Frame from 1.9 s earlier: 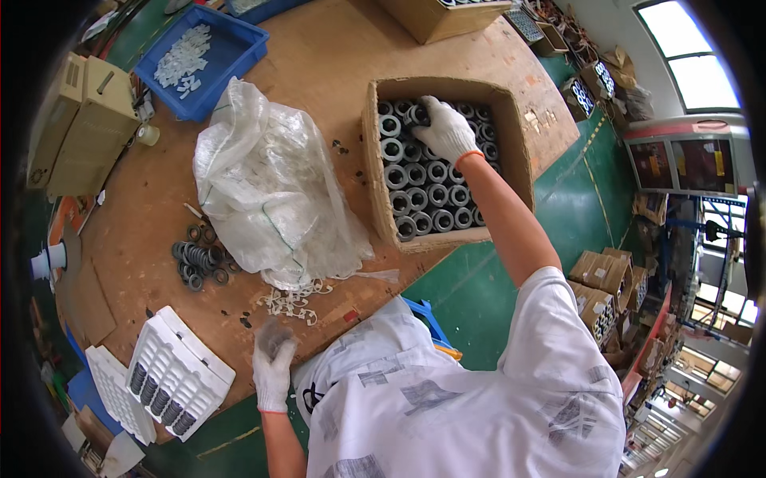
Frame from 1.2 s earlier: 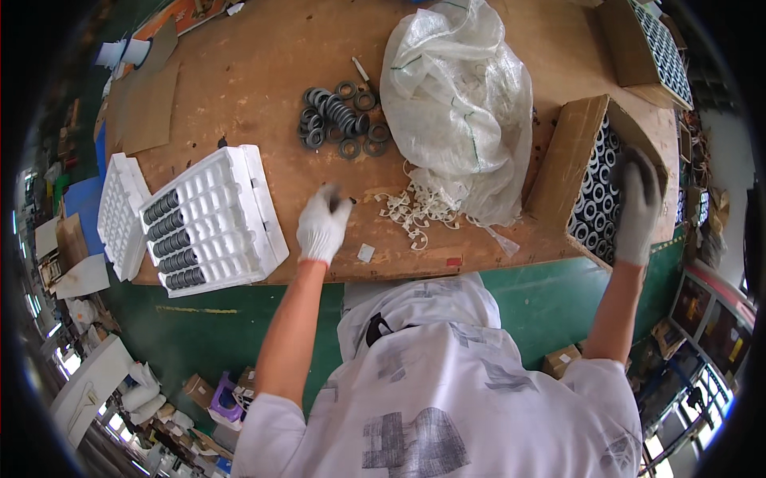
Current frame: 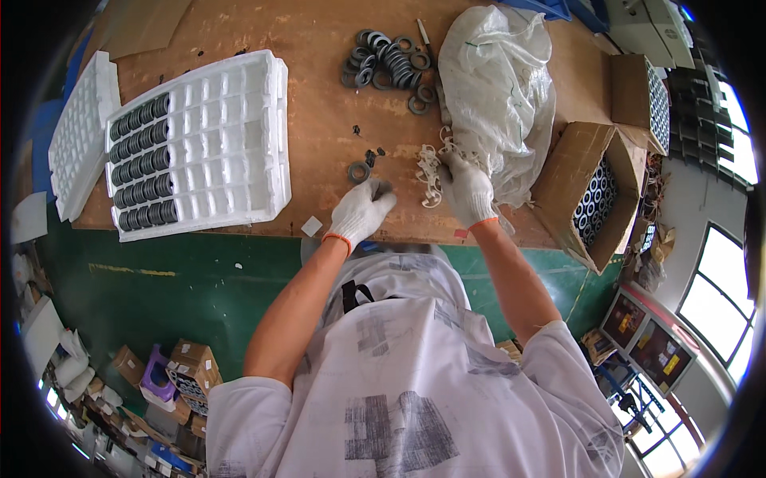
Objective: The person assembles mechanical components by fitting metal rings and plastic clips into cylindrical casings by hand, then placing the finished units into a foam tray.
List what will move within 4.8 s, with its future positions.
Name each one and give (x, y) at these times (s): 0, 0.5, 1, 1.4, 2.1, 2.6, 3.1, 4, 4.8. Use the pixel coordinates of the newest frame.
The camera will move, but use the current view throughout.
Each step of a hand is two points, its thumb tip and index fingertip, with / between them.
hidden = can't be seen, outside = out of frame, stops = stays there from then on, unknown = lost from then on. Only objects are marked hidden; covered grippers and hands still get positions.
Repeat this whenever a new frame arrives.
dark metal ring: (358, 172) (358, 172) (358, 172) (358, 172) (358, 176) (358, 173) (359, 172) (361, 185) (363, 188)
white plastic clip: hidden (419, 186) (371, 193) (359, 176) (363, 176) (364, 170) (364, 169) (362, 180) (364, 189)
left hand: (391, 197)/(383, 195) (410, 176)/(413, 183) (365, 205)/(367, 204) (346, 182)/(344, 194) (350, 177)/(340, 189) (351, 175)/(339, 188) (349, 177)/(342, 187) (353, 190)/(348, 206) (356, 196)/(350, 208)
right hand: (440, 170)/(441, 163) (436, 179)/(435, 167) (383, 181)/(383, 174) (367, 168)/(370, 165) (374, 173)/(371, 167) (367, 178)/(376, 170) (363, 178)/(378, 177) (374, 187)/(381, 181) (368, 177)/(372, 169)

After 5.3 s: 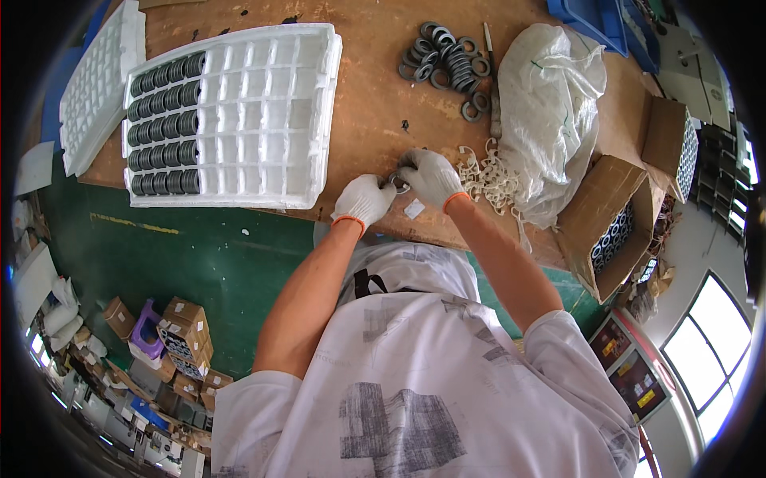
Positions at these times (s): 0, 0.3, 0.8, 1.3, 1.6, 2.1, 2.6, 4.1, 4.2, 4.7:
dark metal ring: (470, 111) (470, 111) (470, 108) (409, 187) (399, 184) (401, 184) hidden hidden (389, 179) (389, 179)
left hand: (392, 187)/(379, 195) (388, 184)/(378, 197) (383, 190)/(377, 203) (375, 182)/(373, 180) (378, 183)/(375, 180) (375, 173)/(369, 169) (419, 150)/(413, 127) (407, 191)/(410, 170) (434, 207)/(428, 198) (469, 188)/(451, 192)
right hand: (403, 172)/(404, 166) (402, 171)/(403, 164) (464, 121)/(474, 112) (409, 200)/(410, 185) (401, 194)/(407, 165) (398, 196)/(407, 164) (357, 187)/(362, 162) (475, 200)/(477, 197) (463, 207)/(461, 208) (463, 213)/(461, 215)

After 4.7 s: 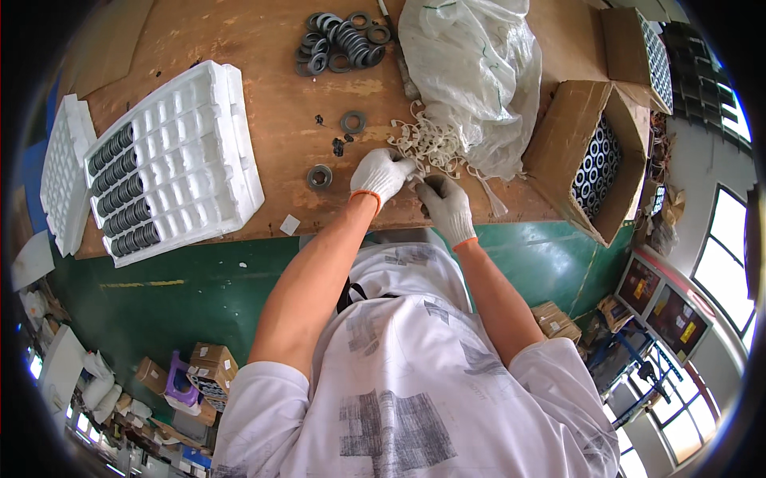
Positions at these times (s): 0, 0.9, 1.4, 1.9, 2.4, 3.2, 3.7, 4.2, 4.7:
white plastic clip: (418, 176) (397, 196) (344, 186) (327, 176) (330, 176) (332, 174) (333, 172) (334, 177) (334, 179)
left hand: (414, 161)/(401, 170) (391, 182)/(391, 204) (333, 196)/(337, 204) (318, 184)/(322, 198) (319, 186)/(323, 200) (321, 182)/(315, 192) stops
right hand: (417, 189)/(419, 191) (409, 199)/(406, 186) (350, 185)/(351, 175) (327, 174)/(337, 167) (331, 174)/(340, 167) (338, 179)/(339, 161) (336, 180)/(338, 161) (330, 174)/(330, 161) (332, 170)/(330, 160)

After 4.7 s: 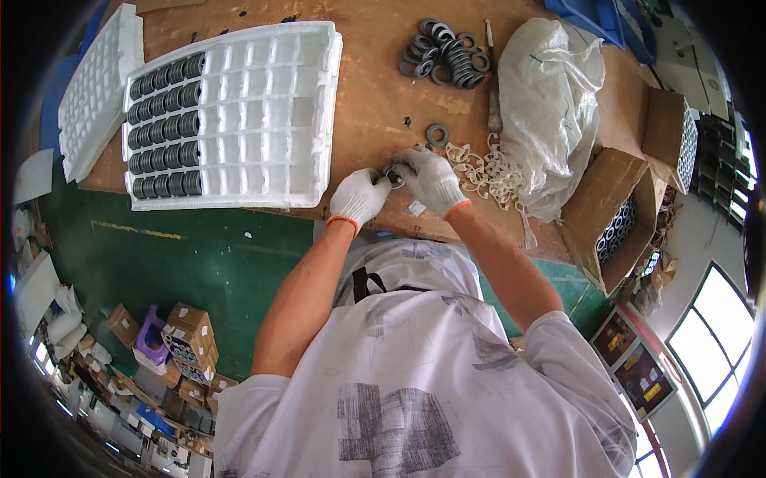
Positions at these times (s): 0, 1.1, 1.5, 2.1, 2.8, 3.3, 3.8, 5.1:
dark metal ring: (437, 135) (429, 136) (391, 176) (395, 178) hidden hidden (398, 178) (398, 178)
right hand: (398, 171)/(397, 160) (430, 147)/(431, 137) (400, 191)/(397, 173) (396, 190)/(403, 164) (368, 188)/(372, 165) (370, 164)/(378, 129) (462, 87)/(465, 83) (462, 169)/(462, 157)

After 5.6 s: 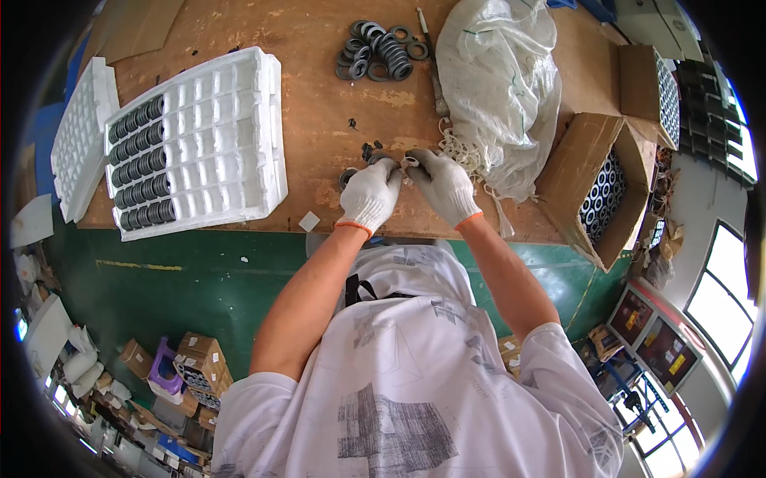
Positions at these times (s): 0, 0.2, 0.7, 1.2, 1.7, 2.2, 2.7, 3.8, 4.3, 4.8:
white plastic clip: (410, 163) (411, 165) (413, 169) (409, 184) (399, 178) (390, 150) (370, 189) (355, 180) (357, 175) (357, 173)
left hand: (398, 173)/(394, 168) (393, 178)/(386, 174) (403, 170)/(406, 178) (402, 178)/(394, 174) (389, 167)/(386, 175) (377, 151)/(373, 146) (359, 201)/(355, 187) (346, 189)/(347, 202) stops
right hand: (414, 169)/(413, 156) (418, 165)/(418, 149) (426, 173)/(427, 157) (418, 177)/(417, 162) (409, 182)/(405, 170) (445, 159)/(447, 140) (385, 183)/(380, 171) (368, 178)/(370, 172) (369, 175)/(370, 168) (365, 183)/(365, 168)

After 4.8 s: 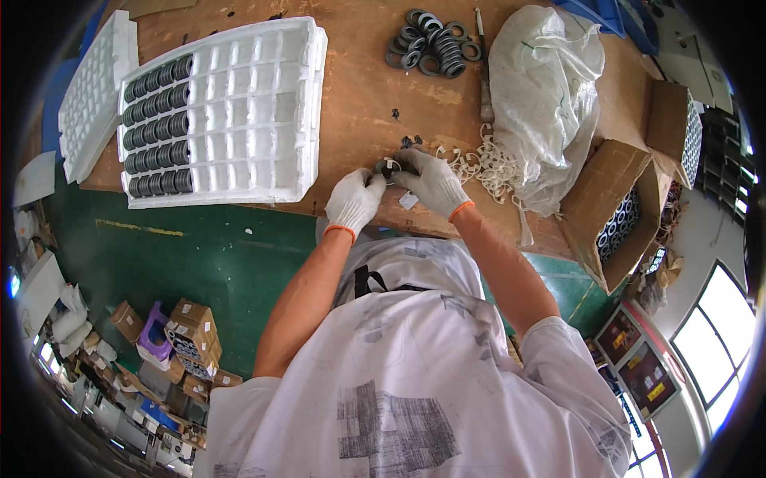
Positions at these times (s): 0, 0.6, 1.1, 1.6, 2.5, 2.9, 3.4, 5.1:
dark metal ring: (388, 171) (386, 170) (391, 172) (389, 172) (387, 171) hidden hidden (355, 217)
dark metal ring: (388, 170) (386, 169) (391, 171) (389, 170) (387, 170) hidden hidden (361, 218)
dark metal ring: hidden hidden hidden hidden (405, 171) (391, 170) (390, 169) (371, 218)
left hand: (378, 176)/(371, 186) (378, 175)/(370, 185) (381, 176)/(375, 183) (380, 176)/(375, 183) (366, 170)/(365, 166) (368, 171)/(370, 167) (363, 164)/(358, 157) (341, 190)/(367, 217)
right hand: (399, 177)/(399, 160) (396, 175)/(398, 161) (395, 160)/(393, 156) (393, 162)/(393, 156) (410, 180)/(407, 167) (398, 182)/(403, 156) (394, 182)/(400, 149) (358, 241)/(371, 183)

